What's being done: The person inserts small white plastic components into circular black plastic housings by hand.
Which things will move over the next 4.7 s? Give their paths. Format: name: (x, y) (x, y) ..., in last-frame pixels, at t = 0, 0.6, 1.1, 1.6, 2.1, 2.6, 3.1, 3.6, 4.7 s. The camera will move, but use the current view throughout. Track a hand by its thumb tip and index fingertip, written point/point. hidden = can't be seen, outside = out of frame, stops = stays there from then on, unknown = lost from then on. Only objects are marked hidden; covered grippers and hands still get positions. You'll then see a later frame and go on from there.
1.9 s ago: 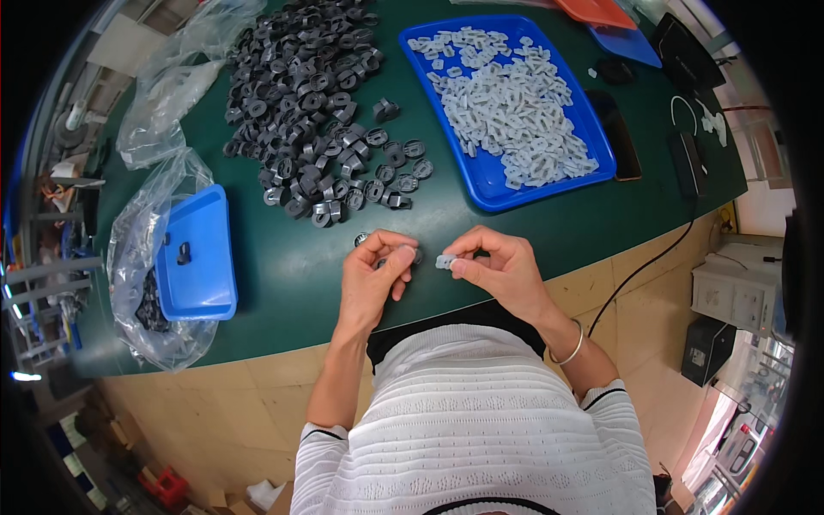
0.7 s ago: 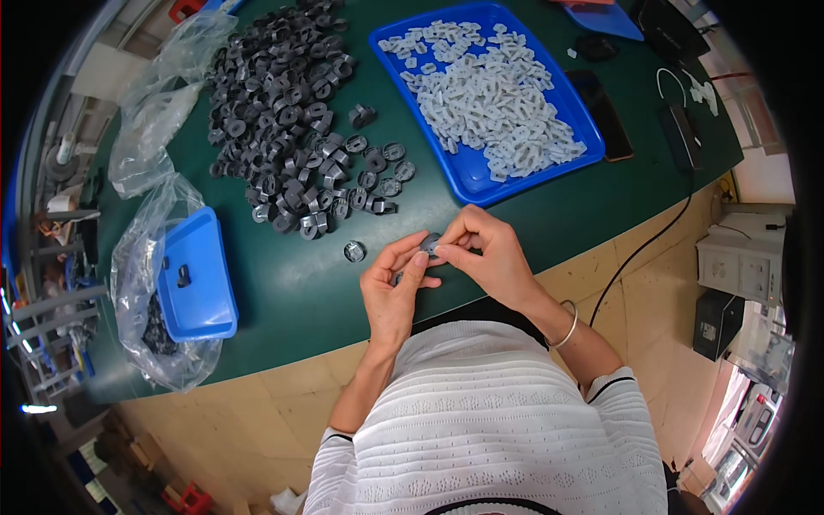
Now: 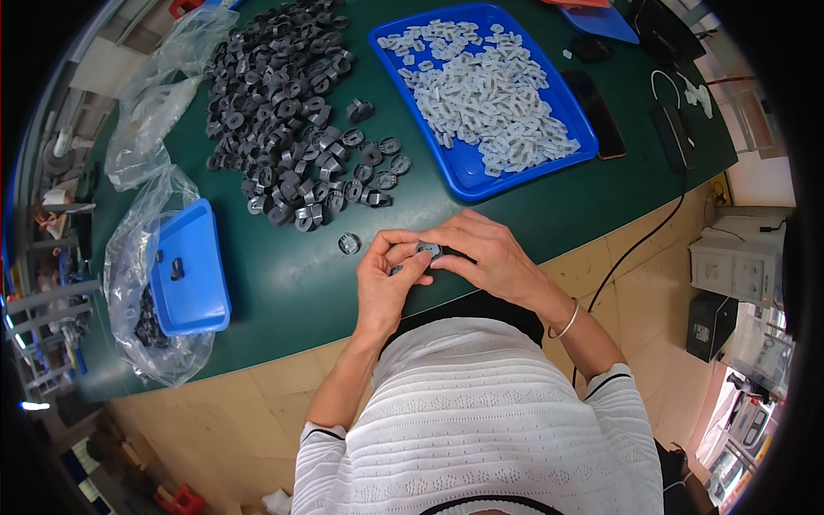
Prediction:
black circular housing: (429, 251) (432, 268) (436, 271) (438, 265) (429, 257) (423, 270) (325, 242) (334, 258) (385, 251)
small white plastic insert: (429, 248) (431, 267) (434, 266) (437, 265) hidden hidden hidden hidden hidden
black circular housing: (349, 243) (349, 243) (349, 243) (349, 243) (349, 243) (349, 243) (349, 243) (360, 250) (415, 224)
small white plastic insert: hidden hidden hidden hidden hidden hidden (491, 164) (491, 169) (418, 226)
left hand: (426, 254)/(417, 234) (436, 272)/(435, 257) (435, 270)/(435, 257) (427, 267)/(432, 250) (415, 259)/(421, 258) (410, 262)/(409, 267) (338, 245)/(332, 226) (355, 248)/(348, 238) (404, 235)/(404, 214)
right hand: (439, 263)/(432, 237) (441, 286)/(428, 263) (441, 286)/(429, 263) (441, 283)/(431, 258) (437, 254)/(432, 251) (423, 271)/(415, 258) (505, 163)/(496, 153) (499, 169)/(494, 153) (424, 227)/(430, 229)

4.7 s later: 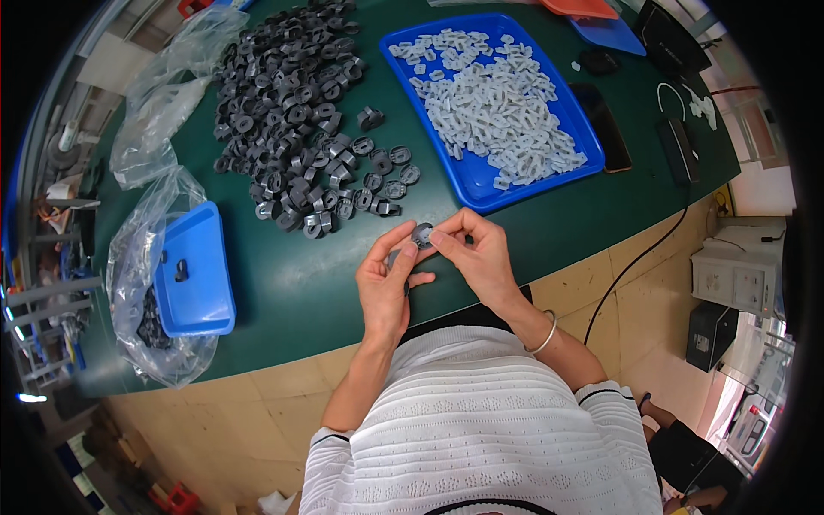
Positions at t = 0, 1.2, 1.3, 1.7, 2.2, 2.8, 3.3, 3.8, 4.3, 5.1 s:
black circular housing: (424, 234) (418, 241) (418, 241) (423, 256) (429, 262) (426, 256) (405, 261) (189, 309) hidden hidden
small white plastic insert: (426, 236) hidden hidden (421, 254) hidden hidden hidden hidden hidden hidden
black circular housing: (327, 221) (327, 221) (327, 221) (327, 221) (327, 221) (327, 221) (327, 221) (327, 221) (327, 218) (373, 257)
small white plastic insert: hidden hidden hidden hidden hidden hidden hidden hidden (501, 180) (432, 250)
left hand: (412, 245)/(412, 223) (412, 252)/(408, 235) (409, 250)/(407, 233) (421, 253)/(421, 238) (427, 256)/(427, 249) (415, 254)/(419, 252) (395, 249)/(405, 266) (202, 290)/(199, 297) (333, 227)/(321, 212) (370, 255)/(365, 240)
right hand: (432, 237)/(438, 239) (425, 242)/(418, 227) (424, 245)/(416, 230) (430, 271)/(415, 244) (432, 275)/(424, 257) (436, 258)/(431, 253) (420, 265)/(422, 254) (462, 218)/(454, 201) (519, 175)/(516, 167) (451, 260)/(447, 251)

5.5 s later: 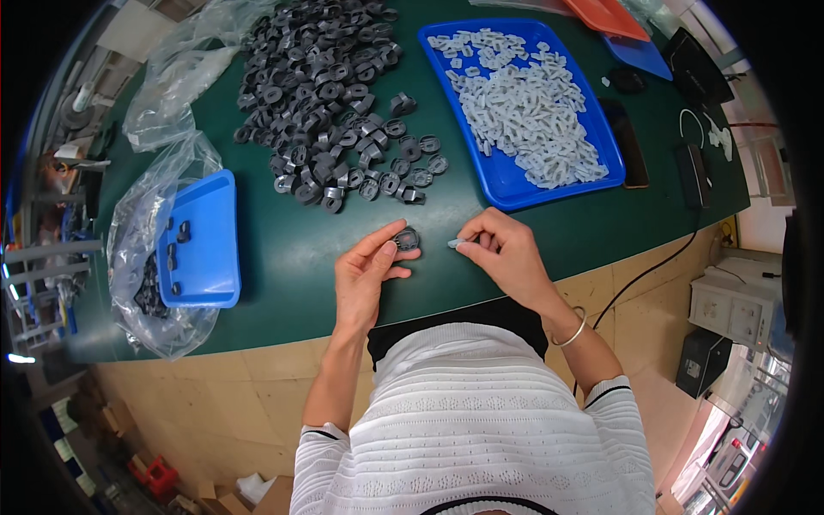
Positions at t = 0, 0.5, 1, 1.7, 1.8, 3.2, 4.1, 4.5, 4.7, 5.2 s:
black circular housing: (406, 239) (426, 240) (430, 243) (426, 245) (431, 248) (443, 245) (386, 253) (361, 257) (364, 270) hidden
small white plastic insert: (455, 243) (430, 242) (431, 243) (426, 243) (431, 247) hidden hidden hidden hidden hidden
black circular housing: (389, 184) (389, 184) (389, 184) (389, 184) (389, 184) (389, 184) (387, 223) (386, 240) (391, 251) (417, 243)
small white plastic insert: hidden hidden hidden hidden hidden hidden hidden (482, 194) (457, 230) (456, 232)
left hand: (397, 243)/(402, 224) (418, 247)/(417, 226) (423, 253)/(422, 231) (420, 247)/(417, 230) (427, 249)/(422, 231) (435, 251)/(437, 251) (402, 214)/(405, 196) (387, 245)/(381, 234) (389, 249)/(384, 246) (409, 245)/(418, 229)
right hand: (463, 244)/(463, 234) (442, 242)/(448, 240) (437, 244)/(442, 237) (434, 259)/(425, 236) (436, 265)/(427, 238) (449, 253)/(444, 243) (496, 159)/(499, 151) (498, 201)/(500, 196) (478, 244)/(474, 240) (462, 238)/(461, 223)

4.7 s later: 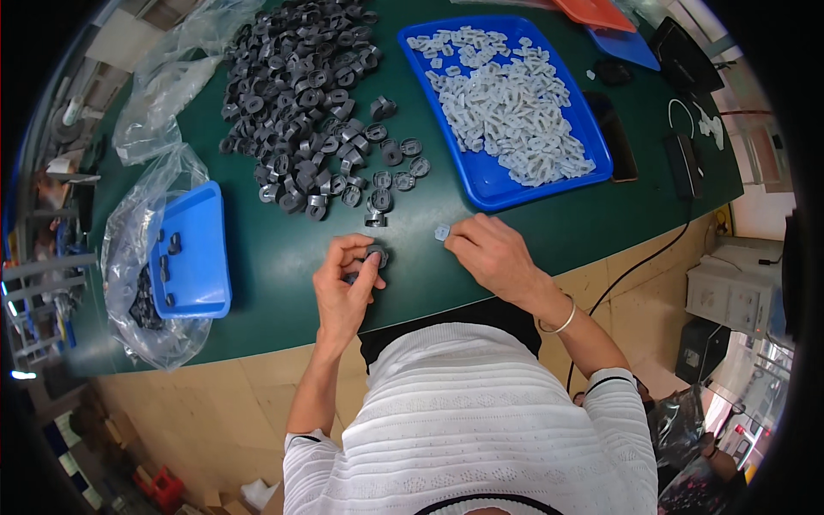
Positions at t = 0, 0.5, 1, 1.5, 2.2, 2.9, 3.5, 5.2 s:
black circular housing: (376, 256) (402, 247) (415, 243) (420, 247) (425, 249) (431, 267) (433, 276) hidden
small white plastic insert: (442, 233) (441, 234) (430, 248) (422, 248) (427, 256) (431, 264) hidden hidden
black circular housing: (375, 221) (375, 221) (375, 221) (375, 221) (375, 221) (375, 221) (375, 221) (382, 246)
left hand: (375, 255)/(369, 252) (394, 249)/(403, 234) (404, 247)/(406, 228) (414, 254)/(415, 232) (420, 262)/(417, 238) (432, 270)/(428, 251) (431, 272)/(428, 260) (379, 251)/(372, 244)
right hand: (463, 246)/(459, 242) (447, 240)/(445, 226) (441, 247)/(439, 242) (434, 248)/(443, 240) (429, 249)/(431, 241) (437, 283)/(426, 260) (433, 291)/(421, 269) (481, 181)/(474, 170)

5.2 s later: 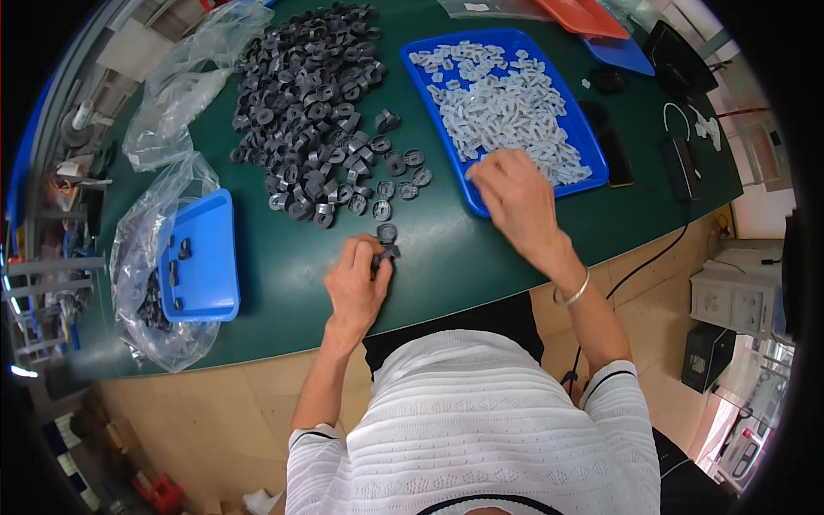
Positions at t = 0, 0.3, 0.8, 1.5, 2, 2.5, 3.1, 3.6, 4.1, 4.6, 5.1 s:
black circular housing: hidden hidden (364, 279) (384, 278) (383, 279) (385, 282) (396, 288) (391, 273) (403, 275) hidden hidden
black circular housing: (388, 252) (392, 253) (396, 270) (424, 256) (427, 254) (426, 255) (429, 255) (431, 266) (437, 274) (430, 270) (432, 255)
left hand: (385, 257)/(378, 250) (384, 258)/(390, 243) (394, 260)/(397, 255) (417, 262)/(416, 239) (418, 263)/(414, 244) (418, 266)/(415, 244) (424, 268)/(419, 245) (426, 267)/(423, 254) (435, 270)/(431, 265) (424, 259)/(427, 257) (415, 249)/(428, 256)
right hand: (483, 189)/(475, 179) (434, 258)/(430, 252) (428, 264)/(419, 249) (443, 258)/(444, 254) (438, 254)/(443, 254) (435, 260)/(440, 255) (431, 257)/(425, 248) (438, 282)/(427, 255) (439, 287)/(434, 266) (441, 263)/(434, 264) (442, 260)/(437, 256)

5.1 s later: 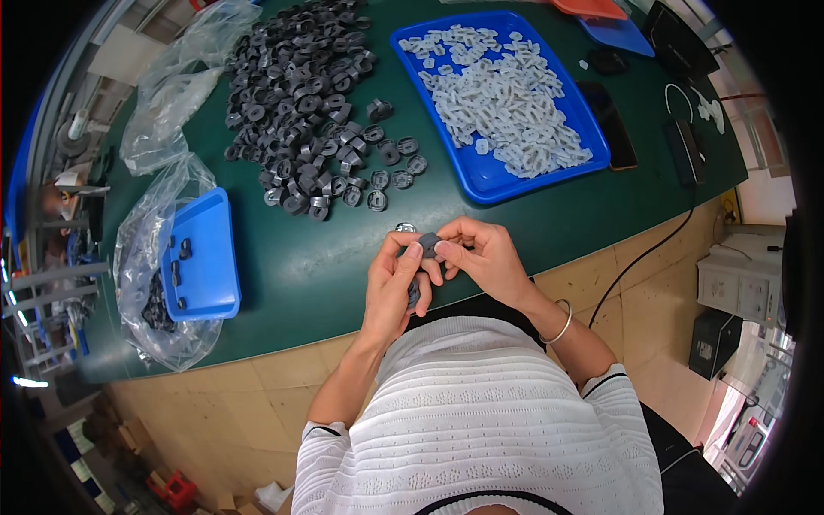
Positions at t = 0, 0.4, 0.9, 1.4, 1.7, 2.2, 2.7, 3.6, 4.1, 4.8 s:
black circular housing: (429, 245) (426, 244) (188, 275) hidden hidden hidden hidden hidden hidden hidden
black circular housing: (406, 229) (406, 229) (406, 229) (406, 229) (418, 230) (433, 231) (433, 233) (434, 234) (427, 232) (426, 251)
small white plastic insert: (483, 147) (483, 147) (464, 181) (445, 216) (436, 232) (437, 232) (435, 234) (429, 233) (427, 232) (425, 250)
left hand: (411, 239)/(425, 246) (411, 240)/(418, 250) (194, 276)/(193, 277) (392, 253)/(383, 221) (425, 245)/(417, 223) (425, 246)/(426, 220) (428, 248)/(424, 221) (431, 251)/(422, 229) (418, 240)/(415, 221) (427, 253)/(432, 233)
right hand: (438, 249)/(434, 245) (433, 250)/(434, 237) (493, 160)/(487, 154) (460, 218)/(451, 207) (441, 240)/(434, 226) (449, 233)/(448, 225) (444, 238)/(448, 233) (437, 240)/(431, 230) (434, 248)/(428, 225) (436, 268)/(426, 243)

